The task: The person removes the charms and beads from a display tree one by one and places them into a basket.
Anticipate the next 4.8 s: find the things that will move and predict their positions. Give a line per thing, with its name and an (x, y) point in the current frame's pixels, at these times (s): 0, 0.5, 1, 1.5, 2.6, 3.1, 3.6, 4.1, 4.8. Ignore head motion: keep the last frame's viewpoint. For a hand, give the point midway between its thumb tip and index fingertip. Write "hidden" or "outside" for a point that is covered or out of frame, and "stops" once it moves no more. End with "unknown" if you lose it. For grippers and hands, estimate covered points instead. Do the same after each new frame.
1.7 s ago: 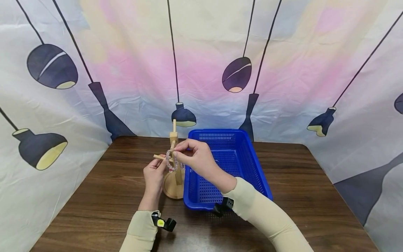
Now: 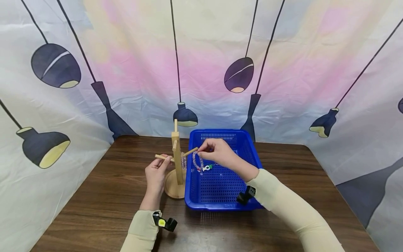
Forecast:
pink bead bracelet with charm: (198, 161) (202, 163) (204, 162) (205, 167) (209, 174) (212, 173) stops
right hand: (193, 155) (197, 157) (199, 155) (201, 159) (205, 166) (208, 166) (211, 167) stops

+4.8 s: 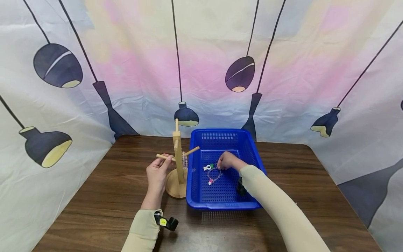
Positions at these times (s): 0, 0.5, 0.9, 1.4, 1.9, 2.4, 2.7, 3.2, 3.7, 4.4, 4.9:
left hand: (165, 156) (166, 156) (166, 156) (166, 156) (166, 156) (165, 156) (165, 156) (166, 153) (168, 151) (170, 150) (172, 149)
right hand: (214, 169) (213, 169) (213, 169) (206, 158) (200, 147) (193, 147) (193, 149) (193, 153) (192, 157) (186, 163) (182, 166)

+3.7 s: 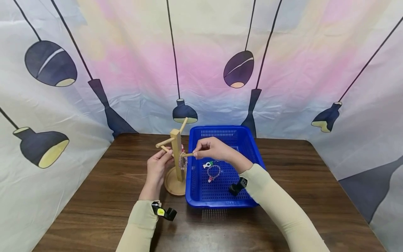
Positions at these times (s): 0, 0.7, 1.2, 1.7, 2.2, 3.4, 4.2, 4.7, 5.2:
left hand: (166, 150) (169, 148) (171, 148) (174, 147) (174, 148) (168, 144) (152, 129) (154, 129) (155, 129)
right hand: (190, 156) (185, 162) (180, 164) (176, 166) (170, 167) stops

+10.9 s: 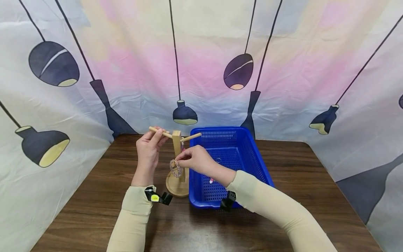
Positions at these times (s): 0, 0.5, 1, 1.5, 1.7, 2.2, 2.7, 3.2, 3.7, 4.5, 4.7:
pale pink translucent bead bracelet: (176, 168) (174, 168) (174, 168) (172, 167) (173, 166) (176, 163) (186, 159) (199, 159) (206, 161) (204, 168) (205, 168)
right hand: (170, 163) (170, 164) (169, 164) (168, 161) (169, 160) (172, 156) (181, 153) (194, 152) (201, 156) (200, 162) (200, 164)

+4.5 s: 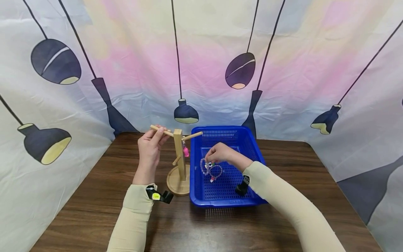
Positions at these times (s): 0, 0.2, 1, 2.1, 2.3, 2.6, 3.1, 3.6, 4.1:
pale pink translucent bead bracelet: (205, 167) (206, 167) (208, 170) (210, 171) stops
right hand: (201, 161) (201, 163) (203, 165) (206, 167) (207, 167) (208, 168) stops

